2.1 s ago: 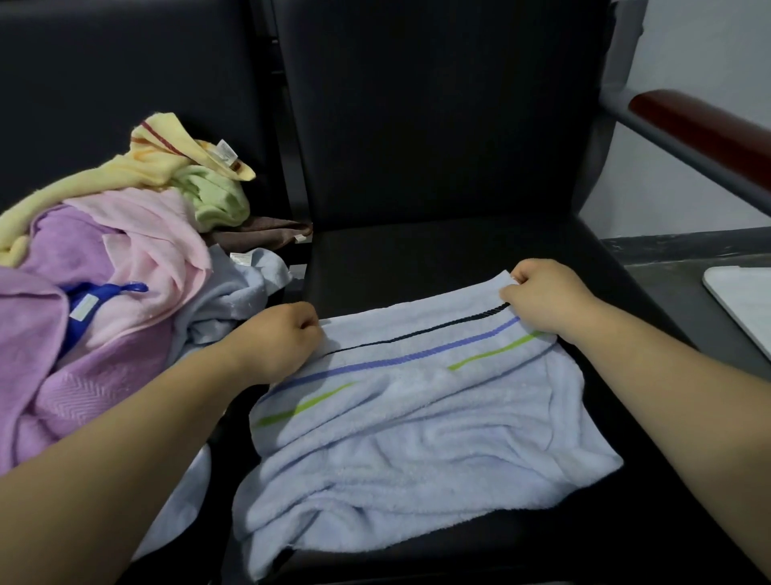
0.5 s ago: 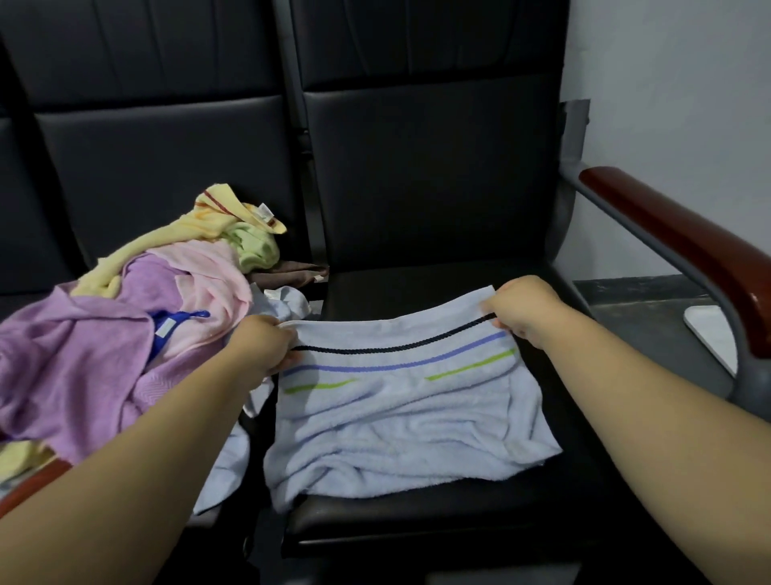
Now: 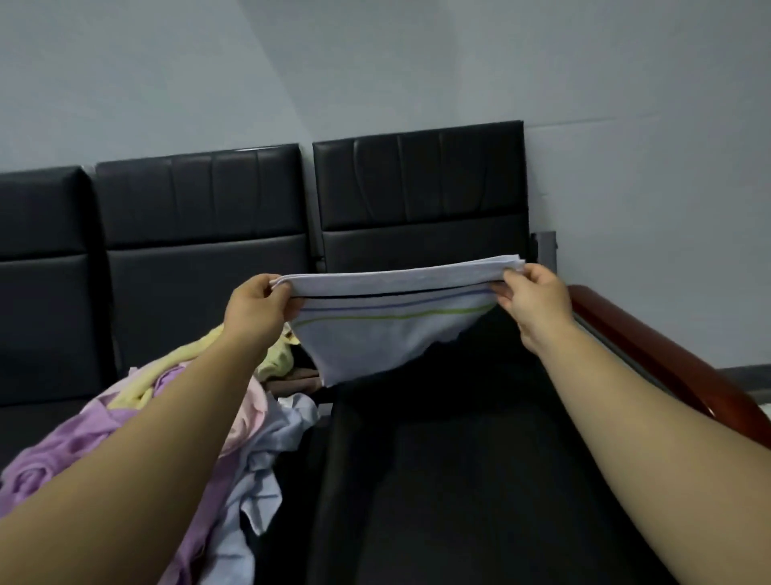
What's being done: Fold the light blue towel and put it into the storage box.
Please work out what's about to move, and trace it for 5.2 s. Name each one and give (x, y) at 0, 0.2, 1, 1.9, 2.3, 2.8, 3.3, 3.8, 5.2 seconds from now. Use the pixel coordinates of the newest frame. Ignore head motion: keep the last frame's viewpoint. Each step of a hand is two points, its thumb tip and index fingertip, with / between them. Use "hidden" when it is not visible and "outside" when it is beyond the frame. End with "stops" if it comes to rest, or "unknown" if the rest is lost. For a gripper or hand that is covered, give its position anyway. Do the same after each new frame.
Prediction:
light blue striped towel: (392, 314) (409, 320) (436, 484) (436, 482) (426, 472) (420, 466) (409, 450) (408, 515) (408, 482)
left hand: (284, 286)/(294, 287) (292, 311)/(301, 315) (322, 435)/(322, 450) (384, 452)/(370, 432) (409, 455)/(397, 447) (413, 550)/(433, 529) (383, 488)/(378, 492) (349, 484)/(347, 482) (367, 447)/(361, 453)
right hand: (506, 271)/(500, 270) (526, 300)/(518, 305) (523, 427)/(523, 435) (484, 428)/(491, 423) (486, 483)/(489, 488) (464, 524)/(456, 507) (455, 527)/(464, 515) (454, 480)/(444, 479) (441, 457)/(443, 458)

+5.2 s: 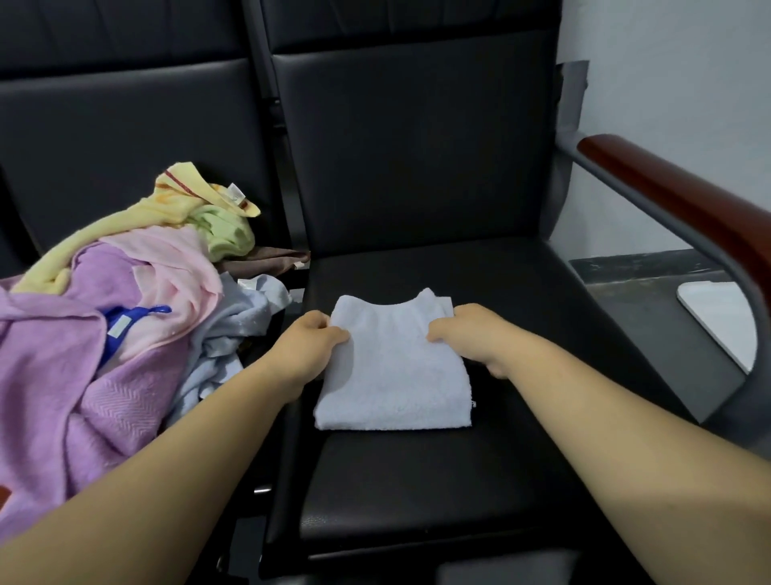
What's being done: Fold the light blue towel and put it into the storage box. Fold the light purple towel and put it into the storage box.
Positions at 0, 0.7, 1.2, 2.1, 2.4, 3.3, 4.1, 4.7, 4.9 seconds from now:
light blue striped towel: (393, 364) outside outside hidden hidden hidden hidden hidden hidden
light purple towel: (48, 374) (48, 374) (48, 374) (48, 374) (48, 374) (129, 375) (158, 351) (196, 326) (232, 310)
left hand: (345, 330)/(339, 337) (769, 326)/(752, 324) outside (336, 322)/(336, 296) (132, 311)/(124, 288) outside/(7, 289) (28, 316)/outside (59, 310)/(75, 272) (100, 290)/(113, 235)
right hand: (431, 338)/(433, 339) outside outside (393, 343)/(391, 321) (215, 311)/(213, 300) (6, 248)/(9, 250) (63, 250)/(62, 263) (81, 333)/(98, 292) (138, 291)/(123, 282)

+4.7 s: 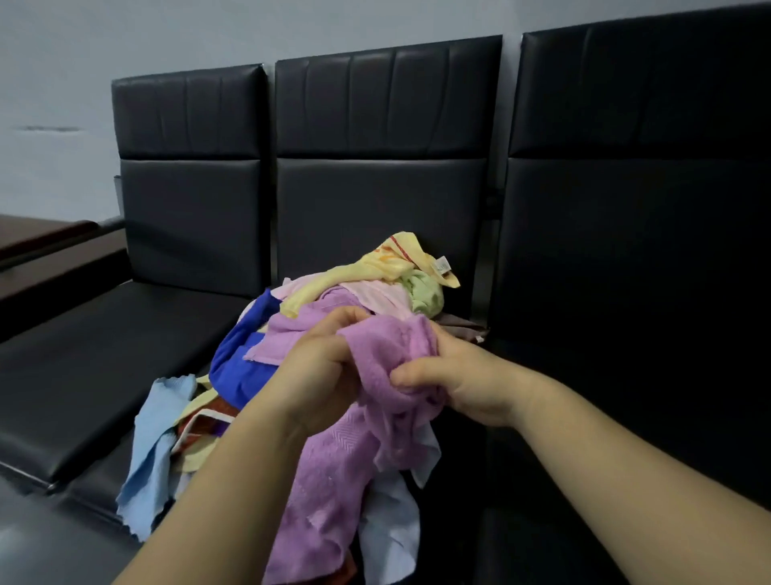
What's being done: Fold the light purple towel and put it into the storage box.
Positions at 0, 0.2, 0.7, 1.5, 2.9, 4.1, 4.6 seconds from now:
light purple towel: (392, 376) (428, 372) (600, 401) (622, 463) (585, 446) (586, 439) (589, 439)
left hand: (369, 359)/(381, 329) (411, 355)/(417, 307) (593, 413)/(587, 412) (588, 499)/(581, 500) (577, 470)/(567, 475) (572, 400)/(569, 401) (578, 413)/(583, 409)
right hand: (386, 385)/(377, 344) (430, 360)/(414, 347) (677, 307)/(692, 320) (711, 493)/(706, 474) (669, 530)/(651, 473) (692, 484)/(700, 467) (690, 506)/(682, 479)

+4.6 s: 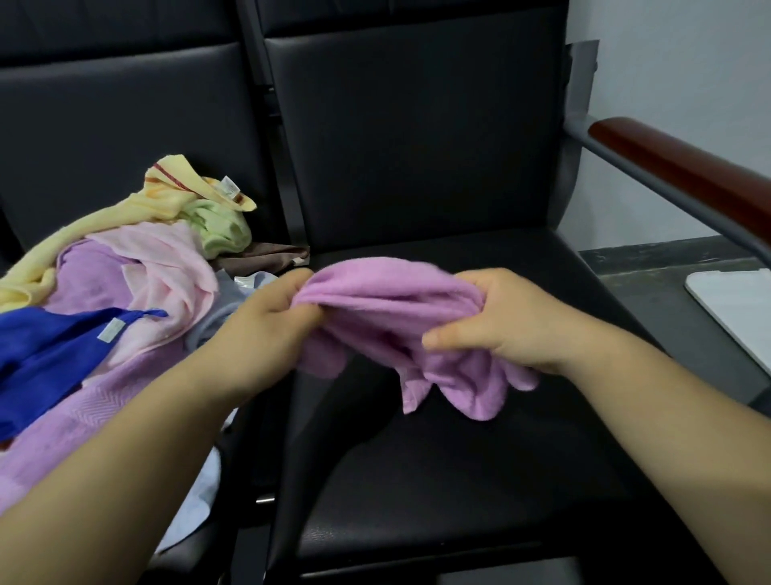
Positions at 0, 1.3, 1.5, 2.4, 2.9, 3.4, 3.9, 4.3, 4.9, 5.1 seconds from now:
light purple towel: (398, 323) (389, 324) (385, 332) (379, 331) (376, 325) (382, 324) (394, 329) (390, 269) (394, 148) (393, 160)
left hand: (329, 301)/(340, 296) (333, 333)/(337, 328) (321, 284)/(338, 258) (318, 295)/(338, 281) (315, 293)/(326, 268) (320, 299)/(332, 276) (309, 335)/(334, 311) (277, 243)/(301, 221) (201, 80)/(222, 56) (234, 82)/(242, 64)
right hand: (428, 352)/(425, 330) (442, 292)/(430, 285) (443, 361)/(433, 345) (460, 360)/(453, 362) (452, 346)/(448, 347) (448, 349)/(430, 326) (437, 318)/(430, 300) (463, 230)/(459, 228) (536, 76)/(532, 62) (517, 78)/(499, 70)

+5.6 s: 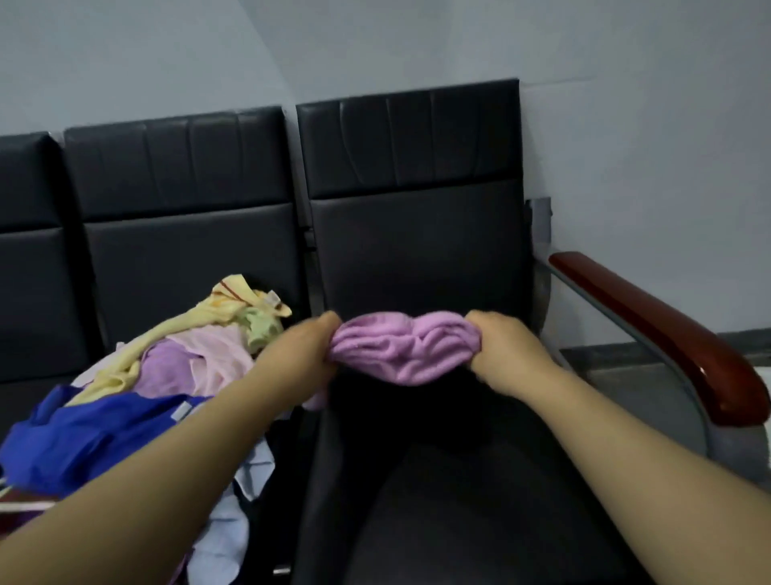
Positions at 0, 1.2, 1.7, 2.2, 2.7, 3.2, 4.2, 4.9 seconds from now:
light purple towel: (404, 347) (407, 470) (420, 519) (421, 509) (407, 492) (402, 489) (401, 456) (423, 372)
left hand: (336, 369)/(331, 352) (350, 462)/(330, 472) (327, 424)/(312, 447) (335, 427)/(327, 438) (322, 396)/(318, 411) (320, 398)/(316, 412) (330, 375)/(321, 368) (293, 317)/(287, 320)
right hand: (467, 358)/(470, 353) (462, 471)/(475, 474) (459, 420)/(461, 420) (445, 390)/(449, 382) (449, 376)/(448, 378) (442, 372)/(450, 373) (472, 342)/(476, 349) (554, 258)/(537, 260)

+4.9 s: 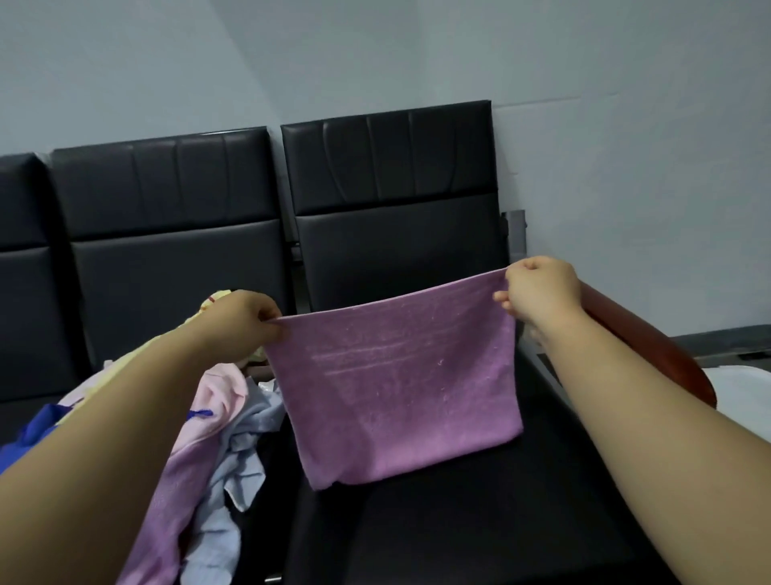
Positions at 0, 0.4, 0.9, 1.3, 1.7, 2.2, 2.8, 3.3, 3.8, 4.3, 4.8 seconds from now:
light purple towel: (404, 380) (402, 364) (412, 318) (421, 469) (418, 456) (420, 452) (431, 450) (414, 438) (411, 424) (409, 417) (412, 468)
left hand: (281, 332)/(275, 335) (280, 291)/(286, 289) (287, 319)/(294, 320) (305, 432)/(306, 438) (318, 403)/(319, 412) (329, 404)/(322, 410) (419, 446)/(403, 439) (395, 471)/(405, 446) (397, 457)/(394, 461) (365, 427)/(367, 438) (348, 432)/(345, 439)
right hand: (521, 271)/(506, 273) (498, 263)/(496, 256) (524, 284)/(515, 288) (514, 412)/(515, 425) (506, 393)/(507, 407) (502, 403)/(512, 403) (486, 435)/(485, 435) (452, 473)/(447, 471) (422, 450)/(455, 470) (452, 444)/(463, 449) (443, 421)/(440, 422)

